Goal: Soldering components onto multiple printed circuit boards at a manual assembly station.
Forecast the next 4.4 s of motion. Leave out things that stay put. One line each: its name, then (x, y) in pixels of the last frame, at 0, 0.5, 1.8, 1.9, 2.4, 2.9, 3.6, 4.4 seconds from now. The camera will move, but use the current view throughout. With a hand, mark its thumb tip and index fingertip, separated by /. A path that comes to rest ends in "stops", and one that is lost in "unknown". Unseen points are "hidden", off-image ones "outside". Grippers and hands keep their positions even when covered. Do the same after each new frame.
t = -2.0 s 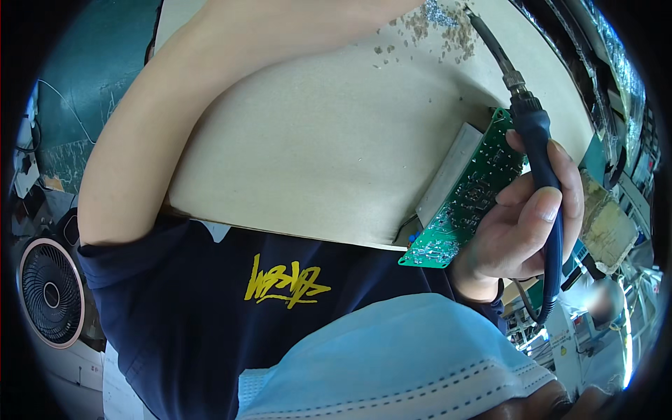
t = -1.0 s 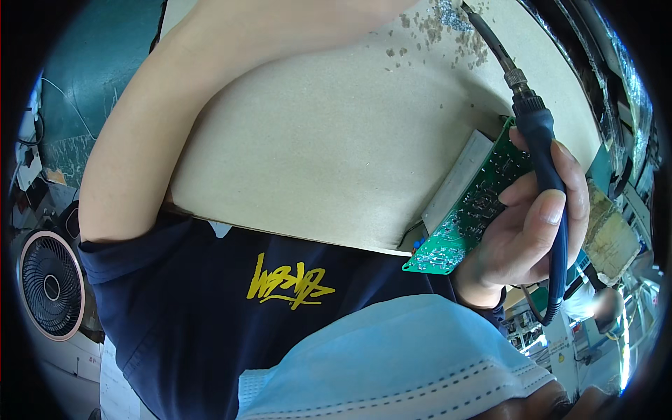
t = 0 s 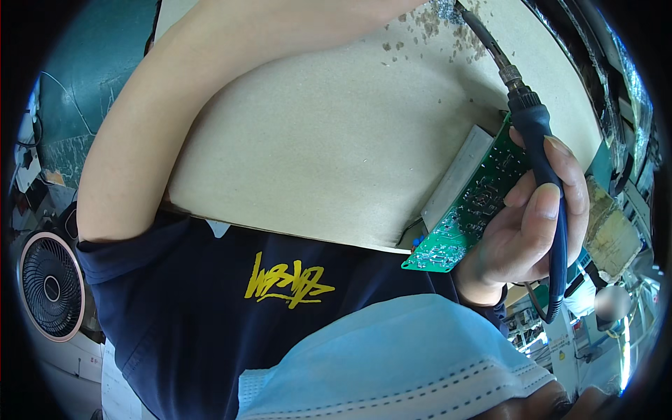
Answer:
blue-handled soldering iron: (534, 134) (552, 165) (530, 262) (524, 262) (519, 267) stops
green circuit board: (472, 201) (480, 206) (494, 196) (485, 190) (486, 200) (480, 196) (480, 203) (477, 195)
thin silver solder wire: (72, 101) (63, 111) (283, 207) (254, 191) (279, 194) (257, 187) (260, 198) (245, 188)
left hand: outside outside (504, 144)/(506, 143) (495, 140)/(498, 139) (496, 167)/(500, 168) (488, 165)/(491, 166) (492, 175)/(497, 180) (482, 165)/(488, 171)
right hand: (550, 198)/(548, 137) (563, 234)/(566, 166) (527, 308)/(538, 277) (521, 310)/(532, 281) (518, 307)/(529, 285) (516, 307)/(526, 283) (513, 307)/(522, 282) (512, 309)/(521, 282)

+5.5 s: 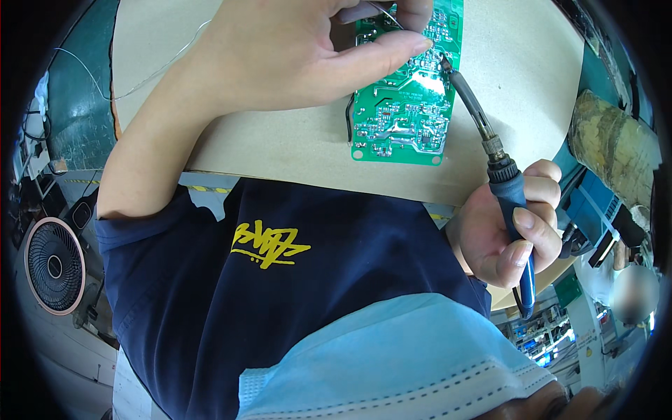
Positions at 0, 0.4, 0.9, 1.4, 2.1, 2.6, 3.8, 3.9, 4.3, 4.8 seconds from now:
blue-handled soldering iron: (507, 188) (509, 189) (510, 191) (610, 234) (487, 201) (485, 197) (494, 200) (511, 211) (608, 232) (599, 225)
green circuit board: (406, 76) (409, 77) (404, 74) (400, 75) (404, 79) (404, 79) (406, 78) (406, 77) (405, 65) (396, 56)
thin silver solder wire: (145, 81) (147, 80) (143, 82) (147, 83) (162, 78) (160, 79) (164, 79) (163, 78) (114, 106) (83, 189)
left hand: (402, 39)/(399, 33) (403, 41)/(398, 35) (393, 38)/(387, 32) (390, 35)/(384, 28) (400, 45)/(386, 39) (401, 44)/(391, 37) (400, 41)/(403, 35) (396, 40)/(405, 33) outside (430, 72)/outside
right hand: (519, 253)/(520, 211) (521, 253)/(523, 210) (519, 260)/(524, 219) (597, 262)/(617, 245) (482, 273)/(488, 228) (477, 268)/(482, 225) (490, 279)/(499, 227) (503, 283)/(514, 239) (571, 278)/(602, 261) (567, 258)/(598, 236)

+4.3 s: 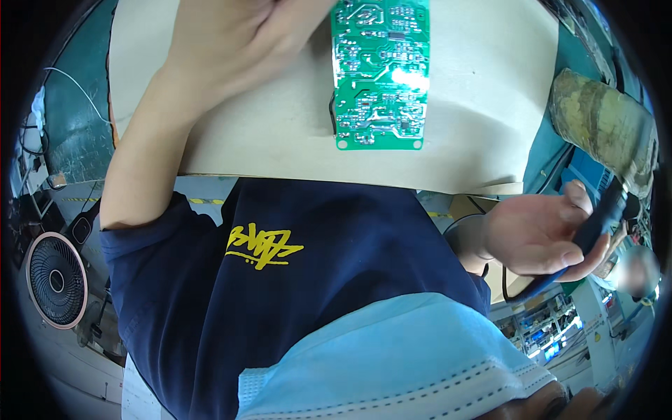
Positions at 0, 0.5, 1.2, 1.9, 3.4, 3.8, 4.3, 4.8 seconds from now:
blue-handled soldering iron: (607, 212) (597, 205) (560, 129) (557, 118) (529, 98) (533, 98) (609, 216) (511, 65)
thin silver solder wire: (103, 118) (77, 201) hidden hidden (85, 48) (93, 49) (57, 127) (58, 154)
left hand: outside (409, 64)/outside unknown
right hand: (573, 262)/(603, 242) (567, 242)/(597, 217) (533, 190)/(551, 137) (538, 185)/(551, 135) (507, 142)/(523, 105) (509, 132)/(523, 97) (576, 216)/(602, 212) (438, 126)/(487, 92)

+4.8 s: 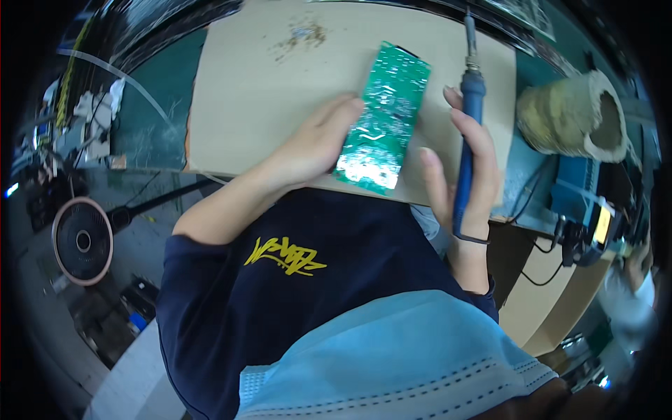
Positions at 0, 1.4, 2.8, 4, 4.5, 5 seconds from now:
blue-handled soldering iron: (472, 94) (364, 76) (369, 43) (356, 47) stops
green circuit board: (384, 118) (333, 173) (344, 100) (338, 97) stops
thin silver solder wire: (163, 115) (229, 138) (172, 73) stops
left hand: (351, 98)/(372, 107) (269, 39)/(283, 25) (290, 29)/(284, 27) (295, 35)/(290, 32) stops
right hand: (436, 146)/(458, 113) (382, 139)/(357, 101) (389, 38)/(381, 36) (368, 44)/(367, 38) stops

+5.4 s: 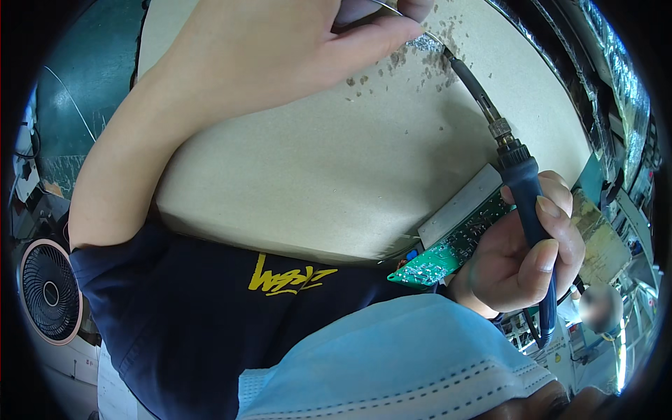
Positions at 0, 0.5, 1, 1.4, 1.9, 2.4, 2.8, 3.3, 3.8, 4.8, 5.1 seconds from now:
blue-handled soldering iron: (522, 182) (521, 179) (546, 264) (525, 277) (517, 270) (485, 281) stops
green circuit board: (460, 237) (457, 238) (470, 261) (461, 186) (459, 173) (460, 213) stops
thin silver solder wire: (81, 114) (80, 116) (55, 167) (118, 154) (128, 214) (188, 218) (189, 217) (195, 226) (193, 224) stops
left hand: (389, 26)/(387, 15) (386, 22)/(384, 14) (382, 71)/(398, 53) (380, 248)/(414, 231) (441, 211)/(473, 187) (459, 166)/(466, 169) (458, 170)/(465, 175) (463, 179)/(471, 187) stops
right hand: (549, 268)/(543, 199) (547, 266)/(543, 196) (549, 337)/(562, 278) (525, 319)/(538, 293) (510, 314)/(527, 289) (480, 329)/(493, 303) stops

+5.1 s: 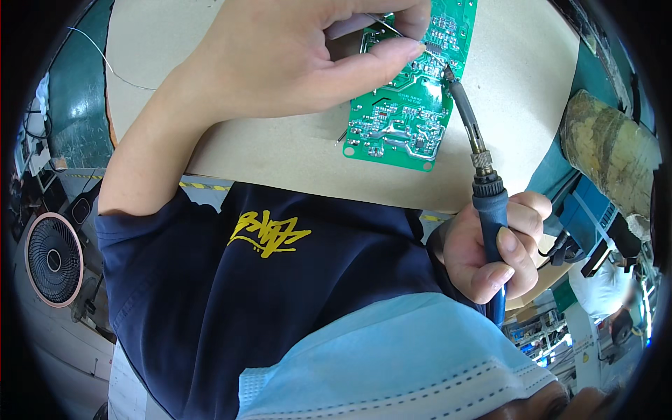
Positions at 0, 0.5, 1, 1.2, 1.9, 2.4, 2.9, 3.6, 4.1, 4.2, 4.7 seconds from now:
blue-handled soldering iron: (490, 207) (503, 211) (495, 207) (494, 207) (498, 209) (499, 211) (494, 218) (501, 222) (486, 214) (485, 213) (497, 214)
left hand: (402, 43)/(406, 41) (406, 43)/(409, 39) (402, 42)/(409, 37) (401, 43)/(408, 37) (405, 42)/(411, 41) (403, 41)/(409, 39) (402, 40)/(405, 39) (410, 45)/(409, 42) (404, 45)/(407, 40) (405, 43)/(408, 38) (415, 48)/(420, 42)
right hand: (498, 279)/(506, 236) (504, 279)/(514, 241) (499, 273)/(505, 238) (497, 271)/(506, 236) (498, 274)/(507, 238) (500, 273)/(507, 240) (495, 295)/(501, 252) (491, 293)/(505, 255) (487, 303)/(495, 249) (483, 310)/(493, 254) (499, 299)/(501, 253)

